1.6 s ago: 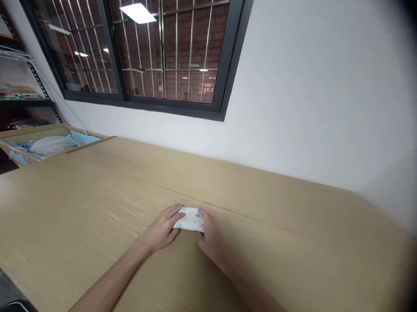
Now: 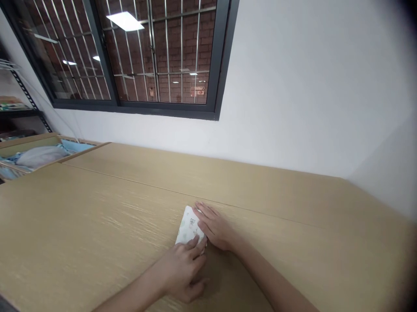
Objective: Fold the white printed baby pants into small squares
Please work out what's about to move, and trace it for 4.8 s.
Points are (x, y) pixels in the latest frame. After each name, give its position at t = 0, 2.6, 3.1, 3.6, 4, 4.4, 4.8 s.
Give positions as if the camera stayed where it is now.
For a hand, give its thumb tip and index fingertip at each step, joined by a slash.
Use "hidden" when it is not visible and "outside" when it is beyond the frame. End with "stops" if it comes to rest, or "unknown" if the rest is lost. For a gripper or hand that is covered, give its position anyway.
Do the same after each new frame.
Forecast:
white printed baby pants: (192, 229) hidden hidden outside (187, 269) (184, 258) (184, 249)

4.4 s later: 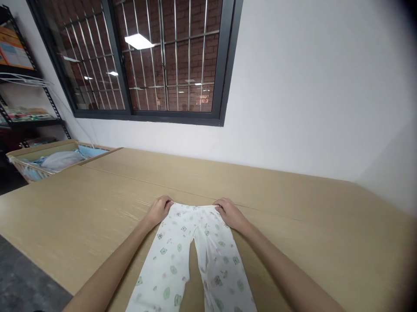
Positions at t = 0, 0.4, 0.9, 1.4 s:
white printed baby pants: (194, 252) (193, 245) (192, 246) (191, 242)
left hand: (171, 201)/(173, 204) (174, 194)/(172, 196) (173, 198)/(172, 194) (176, 211)/(179, 204)
right hand: (218, 206)/(213, 208) (215, 200)/(211, 200) (216, 198)/(213, 198) (216, 201)/(212, 203)

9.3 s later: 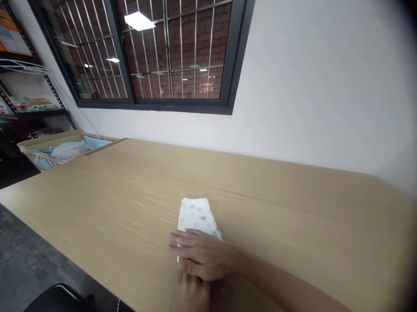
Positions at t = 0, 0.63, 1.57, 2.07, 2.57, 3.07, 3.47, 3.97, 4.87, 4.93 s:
white printed baby pants: (198, 229) (199, 232) (199, 223) (196, 215) (197, 209) (194, 208) (196, 209) (196, 207) (198, 213) (198, 212)
left hand: (211, 282)/(208, 259) (214, 284)/(210, 252) (183, 244)/(189, 243) (183, 216)/(182, 211) (188, 209)/(188, 197) (197, 222)/(192, 202) (198, 220)/(188, 198) (189, 217)/(191, 204) (198, 223)/(199, 225) (202, 231)/(204, 230)
right hand: (181, 268)/(167, 250) (189, 219)/(182, 203) (214, 253)/(206, 239) (208, 209)/(206, 211) (203, 203)/(201, 195) (196, 215)/(194, 198) (201, 214)/(200, 196) (209, 216)/(199, 199) (210, 193)/(207, 183) (206, 199)/(199, 188)

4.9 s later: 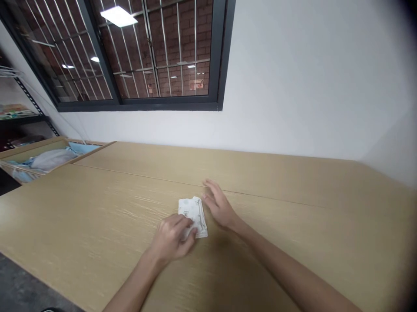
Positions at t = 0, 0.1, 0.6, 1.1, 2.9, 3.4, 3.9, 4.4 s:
white printed baby pants: (193, 218) (193, 217) (191, 218) (192, 217) outside outside (170, 305) (196, 248)
left hand: (193, 229)/(194, 230) (198, 236)/(200, 235) (210, 258)/(207, 244) (197, 230)/(194, 239) unknown
right hand: (204, 195)/(201, 184) (200, 202)/(193, 191) (190, 223)/(177, 218) (195, 207)/(188, 196) outside outside (218, 211)/(200, 210) (219, 183)/(215, 185)

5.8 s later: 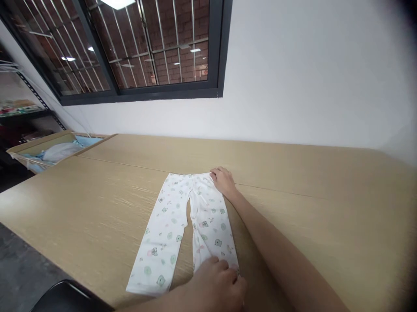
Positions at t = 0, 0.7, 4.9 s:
white printed baby pants: (190, 227) (189, 227) (184, 241)
left hand: outside/(236, 291) (237, 301)/(235, 290) unknown
right hand: (212, 173)/(210, 174) (212, 172)/(210, 174) (194, 308)/(186, 297)

